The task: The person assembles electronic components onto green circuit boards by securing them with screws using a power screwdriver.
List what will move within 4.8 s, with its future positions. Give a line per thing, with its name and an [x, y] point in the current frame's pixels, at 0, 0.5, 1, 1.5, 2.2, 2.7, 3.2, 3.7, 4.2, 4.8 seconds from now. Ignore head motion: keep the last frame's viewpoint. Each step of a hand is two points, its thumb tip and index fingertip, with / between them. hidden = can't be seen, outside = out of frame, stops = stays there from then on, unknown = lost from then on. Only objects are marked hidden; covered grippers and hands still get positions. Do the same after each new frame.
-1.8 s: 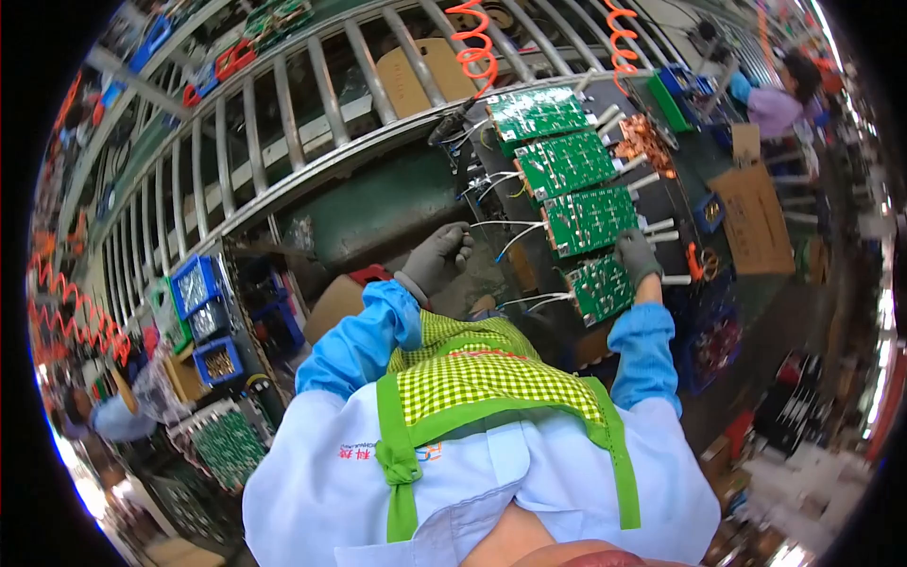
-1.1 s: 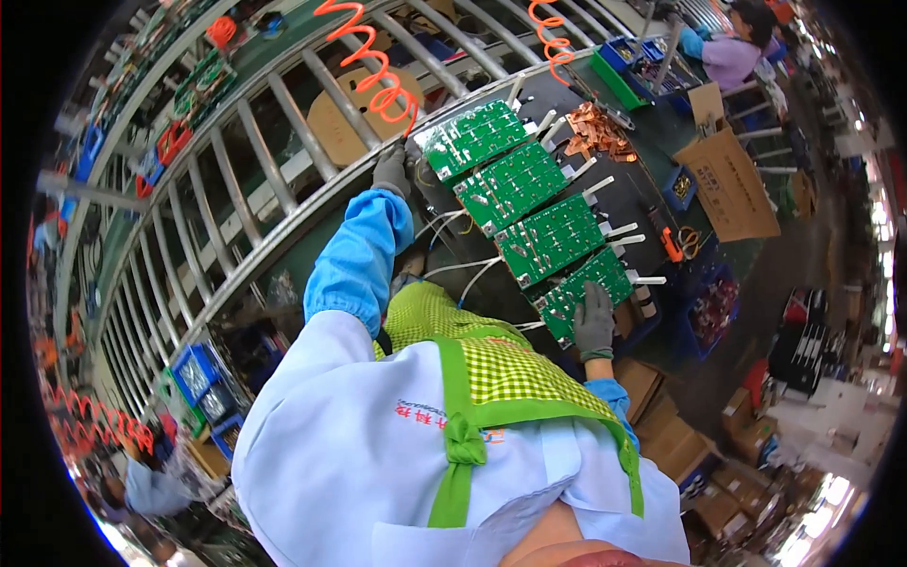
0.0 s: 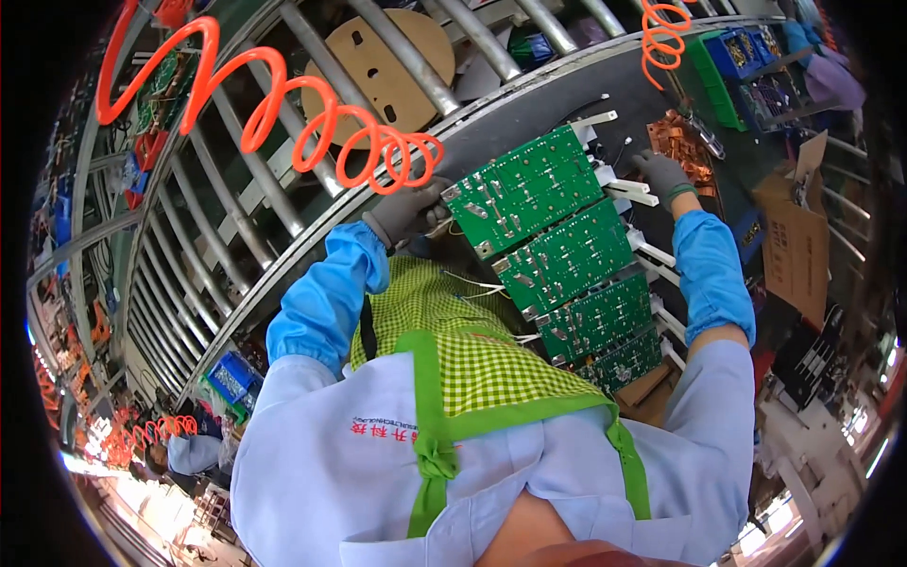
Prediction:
bent copper strip: hidden hidden hidden hidden [688, 307] [513, 275] [462, 215] [452, 192] [448, 192] [442, 193]
bent copper strip: hidden hidden hidden [708, 187] [608, 319] stops
left hand: [438, 192]/[452, 195] [435, 188]/[447, 188] [430, 190]/[446, 190] [440, 184]/[455, 187] [431, 179]/[441, 184] [451, 182]/[456, 190] [453, 180]/[454, 192] [452, 216]/[461, 195] [452, 181]/[455, 188] [446, 180]/[455, 188]
right hand: [645, 176]/[637, 164] [664, 156]/[669, 148] [651, 162]/[652, 146] [718, 185]/[717, 170] [677, 319]/[666, 305] [489, 281]/[491, 264] [459, 225]/[460, 215] [450, 206]/[459, 195] [569, 286]/[591, 275] [619, 337]/[627, 333]

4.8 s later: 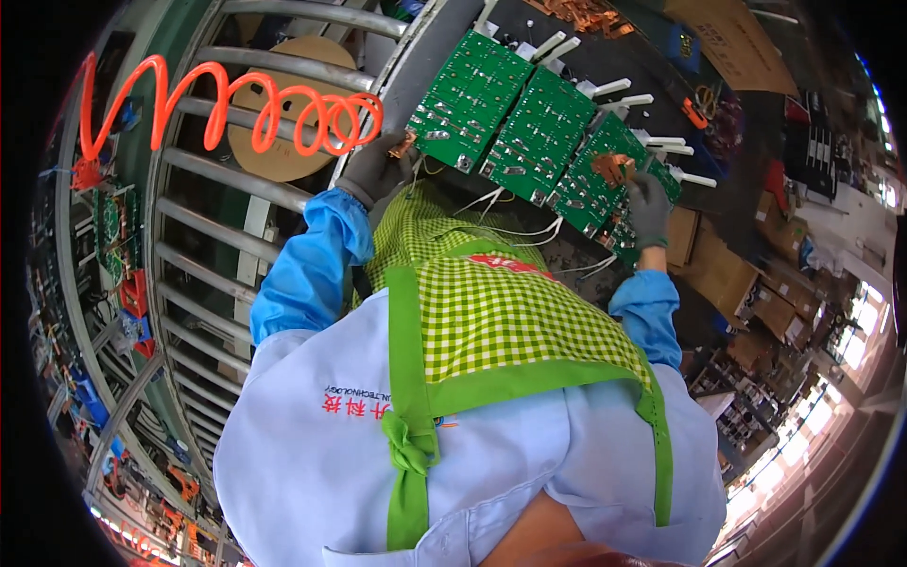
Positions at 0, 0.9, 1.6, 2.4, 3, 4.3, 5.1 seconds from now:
right hand: [628, 184]/[633, 177] [661, 221]/[663, 213] [666, 185]/[670, 180] [418, 145]/[413, 134] [487, 160]/[487, 142] [651, 185]/[659, 184] [415, 133]/[414, 119]

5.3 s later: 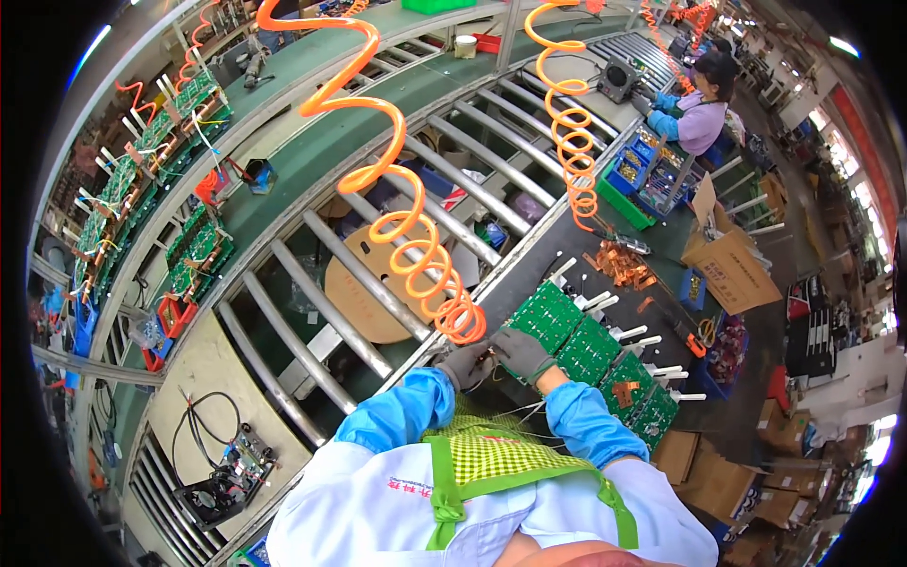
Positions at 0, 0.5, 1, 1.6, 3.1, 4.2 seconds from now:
left hand: [487, 342]/[493, 349] [485, 342]/[492, 348] [486, 341]/[493, 347] [487, 342]/[494, 348] [486, 345]/[492, 351] [466, 381]/[475, 377]
right hand: [496, 351]/[493, 342] [496, 350]/[495, 341] [496, 349]/[496, 340] [496, 349]/[493, 342] [497, 354]/[496, 343] [616, 390]/[619, 381]

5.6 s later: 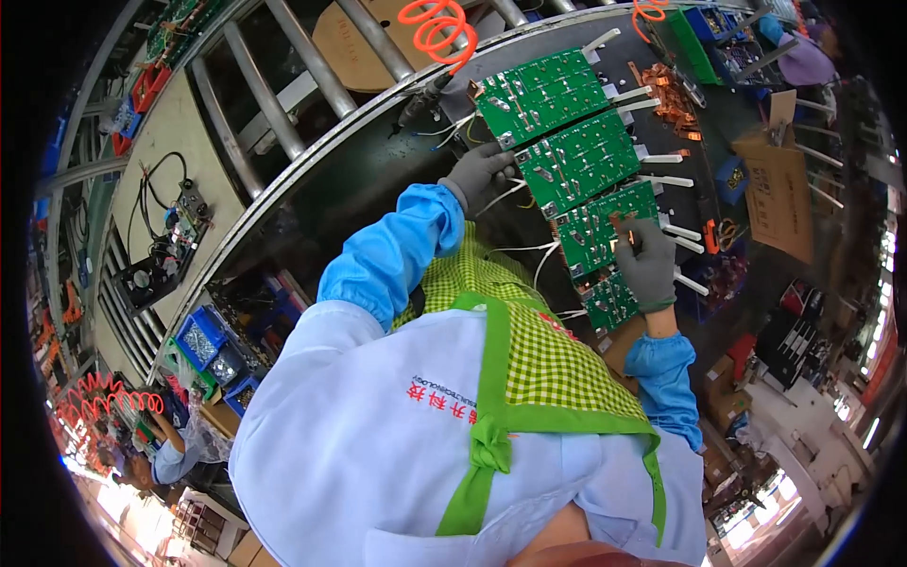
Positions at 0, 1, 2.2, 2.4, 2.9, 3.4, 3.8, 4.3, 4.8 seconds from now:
bent copper strip: [626, 232] [523, 161] [520, 168] [511, 169] [498, 167] [510, 164] [516, 163] stops
left hand: [508, 153]/[515, 149] [511, 156]/[522, 166] [510, 188]/[521, 177] [507, 163]/[512, 168] [499, 153]/[505, 164] [505, 149]/[510, 161] [511, 152]/[517, 164] stops
right hand: [626, 239]/[631, 235] [527, 172]/[527, 162] [721, 170]/[724, 167] [712, 171]/[715, 171] [658, 287]/[662, 283] [632, 288]/[637, 298] [635, 286]/[639, 295] stops

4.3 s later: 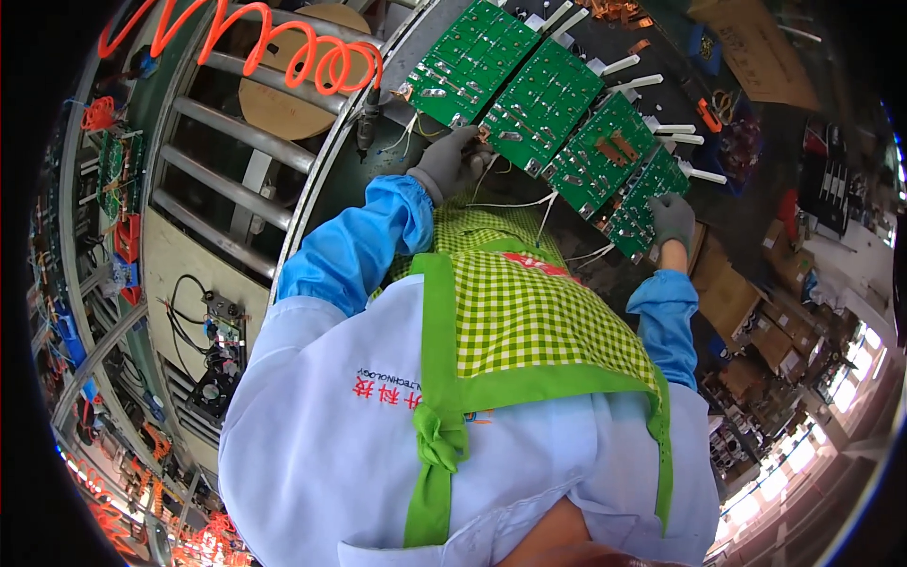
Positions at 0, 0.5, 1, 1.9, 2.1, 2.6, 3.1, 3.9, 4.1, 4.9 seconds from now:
right hand: [653, 199]/[659, 205] [656, 199]/[662, 202] [545, 158]/[544, 145] [497, 135]/[496, 121] [565, 156]/[568, 138] [663, 193]/[664, 186] [495, 131]/[491, 120] [491, 134]/[489, 123] [496, 135]/[491, 122] [508, 139]/[498, 127]

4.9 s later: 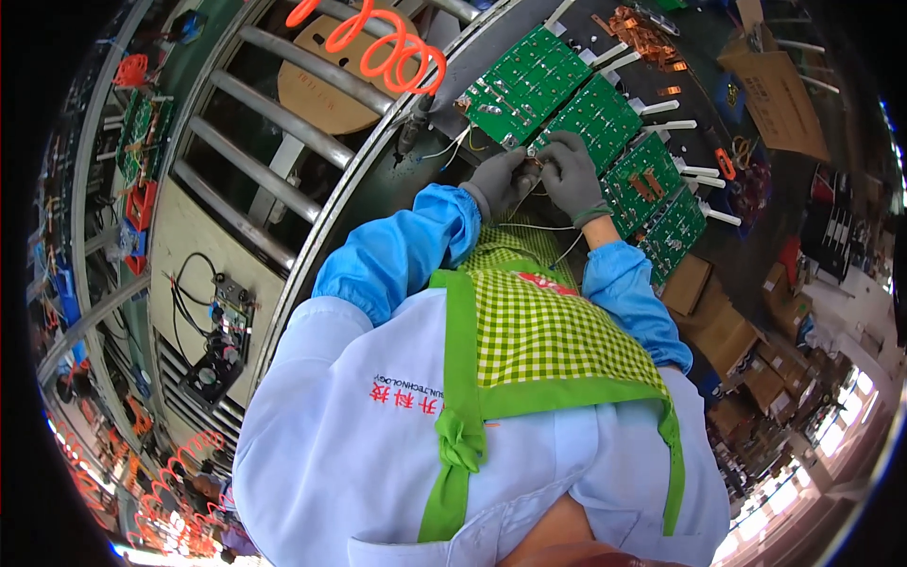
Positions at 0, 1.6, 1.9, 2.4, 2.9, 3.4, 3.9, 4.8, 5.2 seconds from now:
bent copper strip: [641, 189] hidden [609, 251] [607, 216] [589, 205] stops
left hand: [520, 147]/[530, 160] [561, 200]/[567, 203] [573, 194]/[575, 196] [576, 194]/[581, 203] [582, 203]/[589, 210] [579, 197]/[583, 210] [583, 197]/[585, 207] [582, 196]/[586, 208] [585, 205]/[589, 211]
right hand: [550, 162]/[542, 150] [610, 256]/[605, 254] [632, 257]/[630, 248] [625, 229]/[626, 221] [594, 223]/[596, 214] [676, 236]/[682, 224] [675, 241]/[678, 236] [682, 235]/[684, 230] [596, 211]/[598, 200]

